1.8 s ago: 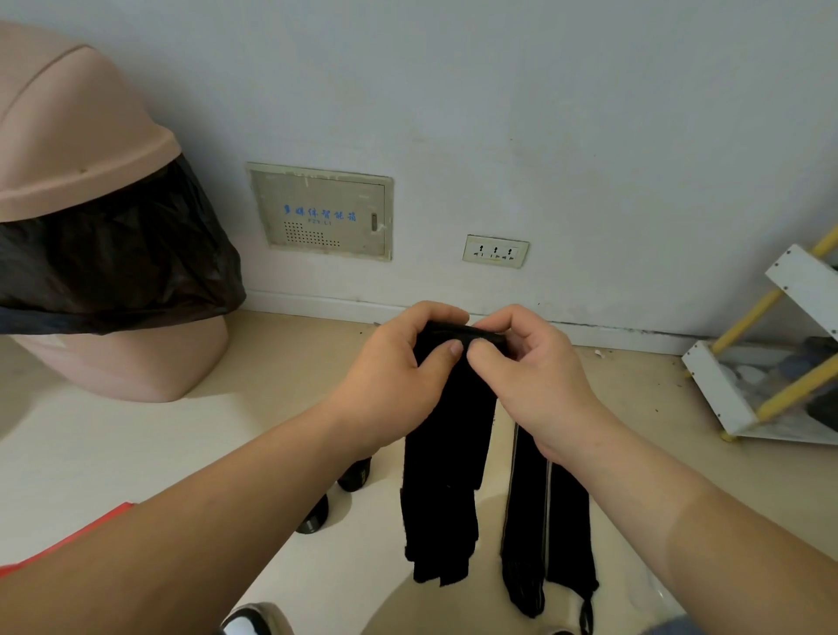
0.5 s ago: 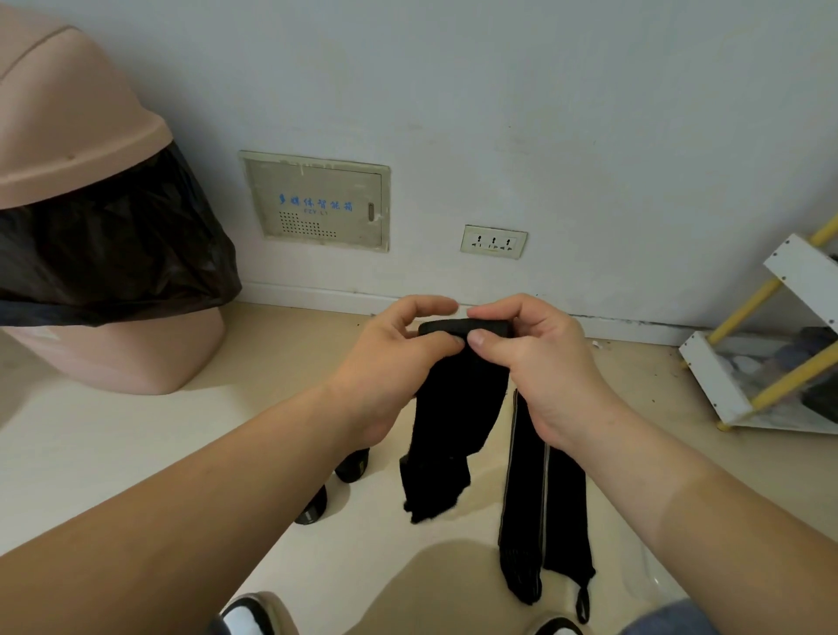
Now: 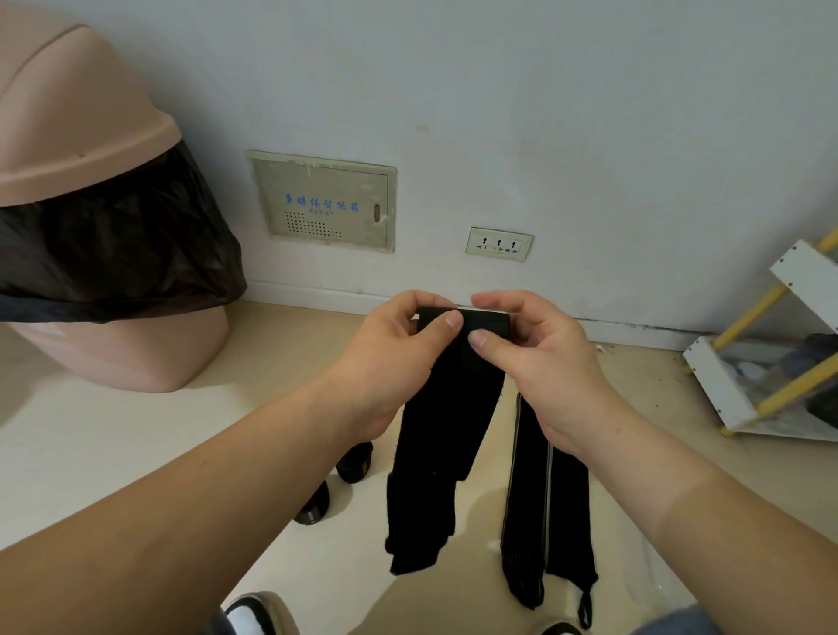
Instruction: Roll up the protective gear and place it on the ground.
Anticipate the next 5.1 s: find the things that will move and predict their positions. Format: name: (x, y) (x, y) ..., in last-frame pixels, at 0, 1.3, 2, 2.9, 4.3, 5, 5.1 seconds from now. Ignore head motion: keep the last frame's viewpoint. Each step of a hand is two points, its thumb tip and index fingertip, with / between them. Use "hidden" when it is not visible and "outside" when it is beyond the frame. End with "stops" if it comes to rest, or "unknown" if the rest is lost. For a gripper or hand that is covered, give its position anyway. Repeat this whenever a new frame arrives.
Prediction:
black wrist wrap with white logo: (443, 426) (458, 405) (445, 415) (454, 408) (454, 411) (442, 414) (442, 402)
left hand: (453, 317)/(458, 315) (465, 321)/(458, 309) (468, 319)/(467, 311) (466, 346)/(467, 327) (469, 345)/(465, 312) (437, 351)/(449, 327) (449, 327)/(458, 324)
right hand: (472, 336)/(475, 303) (484, 320)/(471, 315) (488, 301)/(456, 313) (475, 314)/(467, 322) (495, 295)/(439, 339) (452, 332)/(445, 315) (453, 338)/(445, 304)

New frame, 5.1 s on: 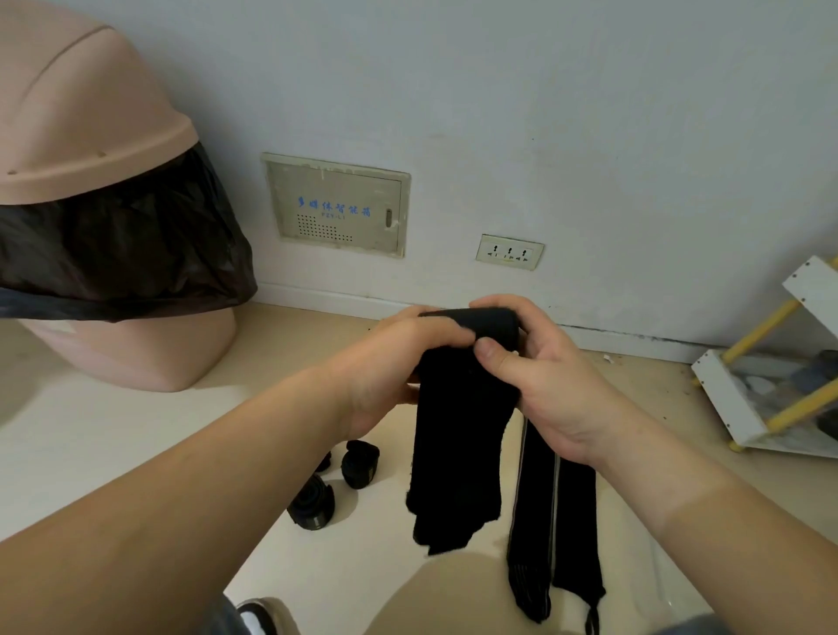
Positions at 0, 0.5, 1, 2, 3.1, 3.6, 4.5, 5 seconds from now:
black wrist wrap with white logo: (462, 412) (452, 413) (446, 419) (463, 396) (454, 386) (452, 370) (476, 320) (478, 320)
left hand: (473, 337)/(479, 334) (490, 332)/(476, 308) (476, 345)/(476, 304) (463, 319)/(456, 321) (467, 297)/(459, 331) (470, 318)/(457, 298) (459, 343)/(433, 346) (459, 346)/(430, 358)
right hand: (474, 348)/(467, 313) (500, 295)/(449, 320) (500, 293)/(439, 328) (467, 358)/(461, 295) (465, 348)/(472, 298) (475, 301)/(438, 328) (473, 336)/(499, 304) (463, 338)/(499, 295)

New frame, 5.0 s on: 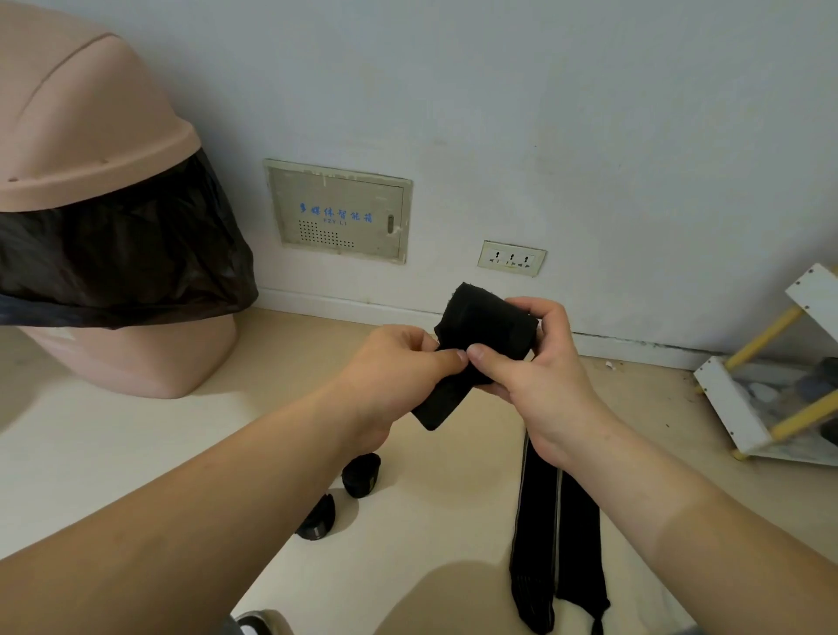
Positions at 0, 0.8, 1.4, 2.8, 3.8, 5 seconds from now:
black wrist wrap with white logo: (482, 330) (469, 369) (488, 365) (504, 434) (377, 509) (356, 520)
black wrist wrap with gray edging: (534, 526) (534, 526) (534, 526) (534, 526) (534, 526) (538, 477)
left hand: (463, 357)/(434, 369) (470, 352)/(438, 334) (458, 367)/(464, 361) (514, 495)/(477, 395) (377, 520)/(363, 491) (510, 587)/(527, 544)
right hand: (467, 348)/(503, 305) (469, 358)/(454, 345) (456, 385)/(487, 352) (502, 472)/(487, 411) (414, 494)/(418, 505) (545, 558)/(543, 544)

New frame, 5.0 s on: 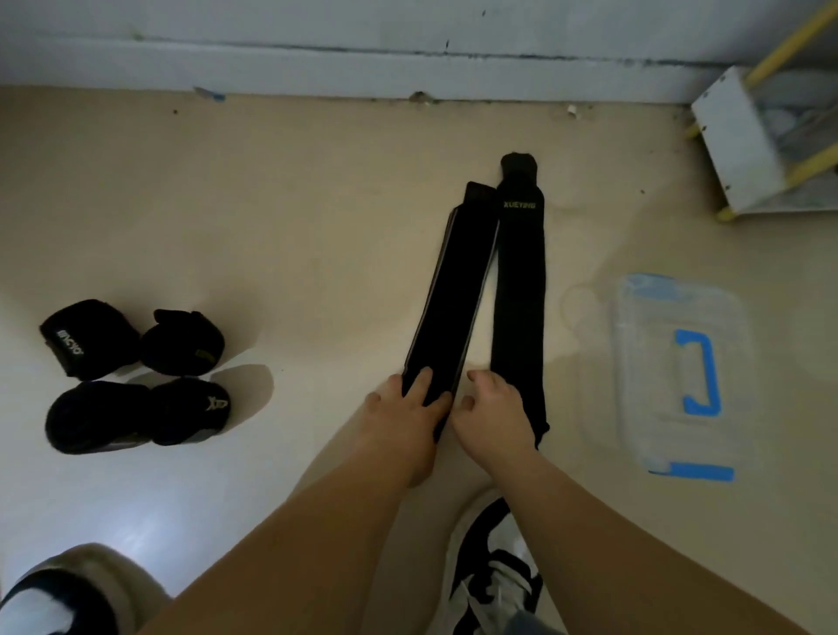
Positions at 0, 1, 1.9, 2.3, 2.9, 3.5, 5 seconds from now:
black wrist wrap with gray edging: (452, 308) (296, 387) hidden hidden hidden hidden hidden
left hand: (425, 441)/(448, 384) (312, 442)/(291, 422) (190, 386)/(234, 384) unknown
right hand: (470, 400)/(470, 379) (334, 400)/(351, 417) (217, 187)/(250, 217) unknown

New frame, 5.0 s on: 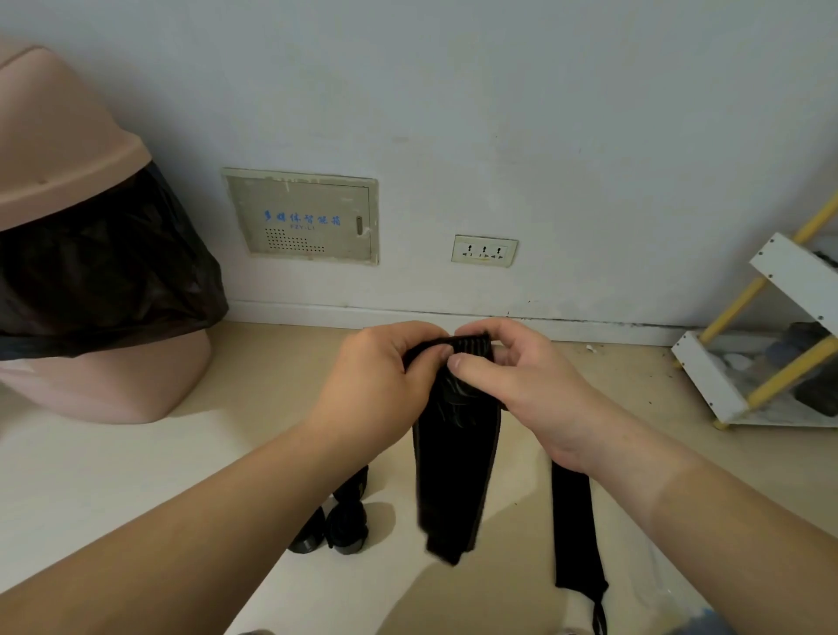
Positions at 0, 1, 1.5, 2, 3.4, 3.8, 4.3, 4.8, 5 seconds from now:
black wrist wrap with gray edging: (457, 445) (436, 439) (455, 417) (470, 446) (440, 433) (465, 415) (450, 416) (457, 407) (458, 410)
left hand: (434, 349)/(456, 352) (414, 339)/(441, 327) (419, 337)/(456, 324) (447, 347)/(460, 352) (436, 338)/(449, 332) (449, 329)/(460, 335) (444, 350)/(454, 330) (437, 316)/(450, 343) (435, 313)/(445, 336)
right hand: (446, 359)/(452, 338) (477, 341)/(451, 329) (472, 344)/(452, 324) (476, 362)/(454, 348) (464, 317)/(417, 357) (465, 346)/(449, 332) (468, 331)/(435, 345) (457, 365)/(452, 333) (452, 364)/(448, 319)

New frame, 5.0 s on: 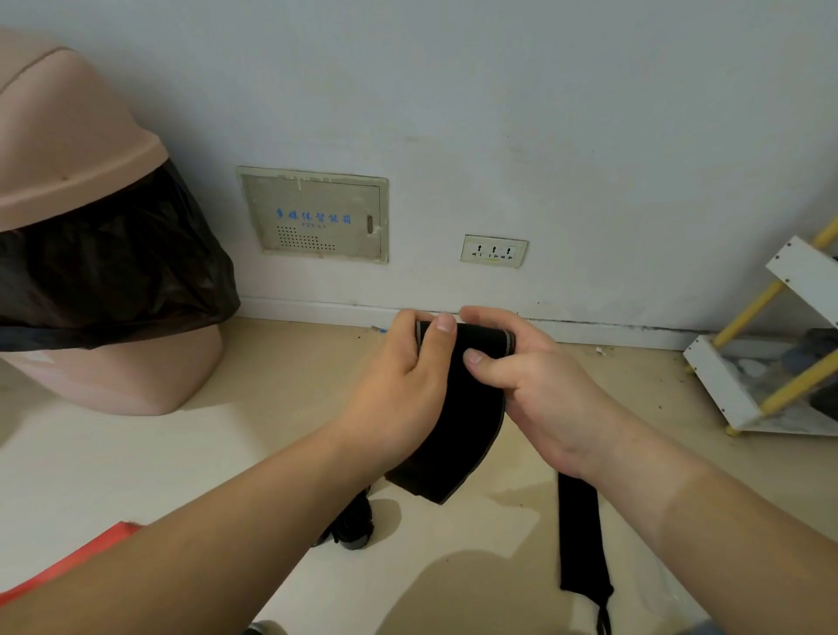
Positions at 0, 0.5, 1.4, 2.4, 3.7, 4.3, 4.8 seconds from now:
black wrist wrap with gray edging: (465, 408) (464, 418) (468, 407) (459, 405) (460, 388) (450, 378) (467, 333)
left hand: (444, 311)/(454, 334) (467, 342)/(462, 346) (459, 330)/(463, 333) (466, 345)/(464, 333) (455, 326)/(455, 345) (457, 329)/(453, 320) (457, 331)/(454, 363)
right hand: (460, 363)/(457, 318) (481, 319)/(433, 351) (463, 344)/(438, 342) (460, 351)/(455, 343) (458, 348)/(456, 329) (454, 327)/(422, 348) (465, 324)/(456, 325)

